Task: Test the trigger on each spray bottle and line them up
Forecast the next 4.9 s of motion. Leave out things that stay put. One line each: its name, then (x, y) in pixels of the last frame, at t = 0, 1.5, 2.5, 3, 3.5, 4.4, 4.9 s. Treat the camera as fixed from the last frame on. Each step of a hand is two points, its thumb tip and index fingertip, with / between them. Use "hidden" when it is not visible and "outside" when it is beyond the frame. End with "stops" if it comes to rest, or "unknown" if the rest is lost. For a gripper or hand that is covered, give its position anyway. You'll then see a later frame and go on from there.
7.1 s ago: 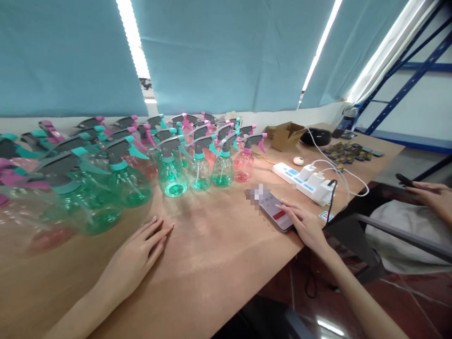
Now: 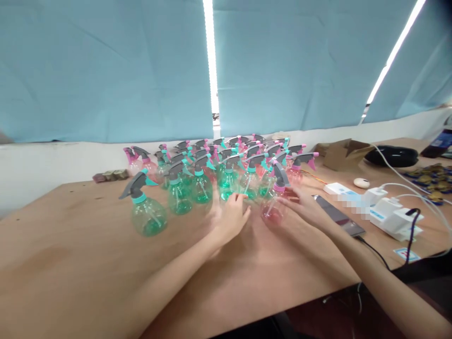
green spray bottle with grey and teal trigger: (148, 211) (148, 211) (185, 237) (207, 253) (194, 251) (176, 229) (179, 227)
pink spray bottle with grey and pink trigger: (275, 202) (275, 183) stops
green spray bottle with grey and teal trigger: (267, 182) (254, 184) stops
left hand: (246, 207)/(248, 199) (263, 182)/(248, 178) unknown
right hand: (277, 198)/(278, 191) (273, 180)/(279, 173) (199, 237)/(202, 220) (183, 228)/(188, 204) (194, 248)/(193, 205) (215, 238)/(216, 209) (218, 235)/(218, 217)

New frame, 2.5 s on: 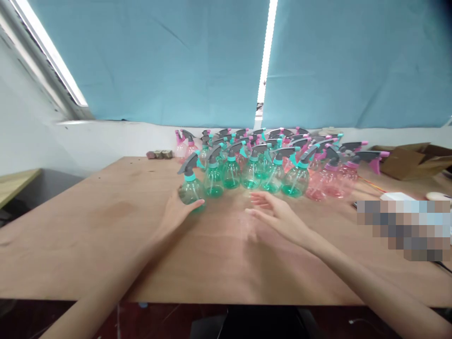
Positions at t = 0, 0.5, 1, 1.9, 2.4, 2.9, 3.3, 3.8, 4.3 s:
green spray bottle with grey and teal trigger: (239, 207) (261, 224) (255, 217) (234, 197) (235, 196) (237, 196) stops
right hand: (250, 210)/(250, 197) (239, 198)/(243, 178) (245, 218)/(249, 180) (255, 218)/(256, 192) (257, 216)/(256, 201) stops

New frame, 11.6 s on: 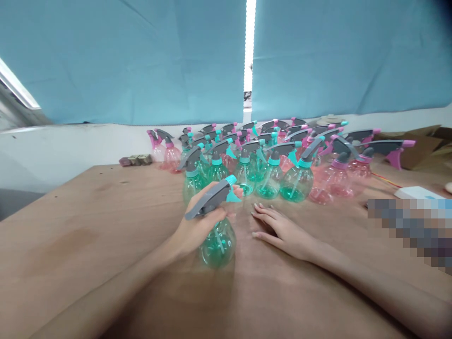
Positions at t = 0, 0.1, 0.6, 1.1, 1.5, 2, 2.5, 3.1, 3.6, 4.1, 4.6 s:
green spray bottle with grey and teal trigger: (216, 235) (216, 235) (218, 235) (206, 246) (127, 229) (106, 203) (102, 203) (100, 197) stops
green spray bottle with grey and teal trigger: (194, 183) (194, 183) (194, 183) (194, 183) (194, 183) (194, 193) (168, 197) (122, 263) (210, 244) (229, 230) (230, 231)

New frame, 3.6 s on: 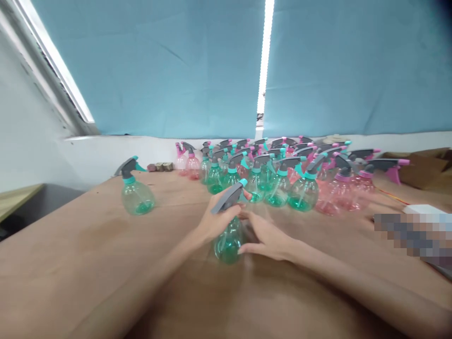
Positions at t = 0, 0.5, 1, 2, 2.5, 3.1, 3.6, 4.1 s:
green spray bottle with grey and teal trigger: (228, 234) (244, 222) stops
left hand: (240, 210)/(251, 194) (255, 200)/(265, 188) (252, 203)/(262, 195) (260, 200)/(269, 190) (260, 201)/(269, 190) (255, 203)/(261, 200) (253, 197)/(261, 187) (256, 199)/(265, 188)
right hand: (238, 252)/(235, 216) (271, 243)/(263, 216) (273, 241)/(264, 215) unknown

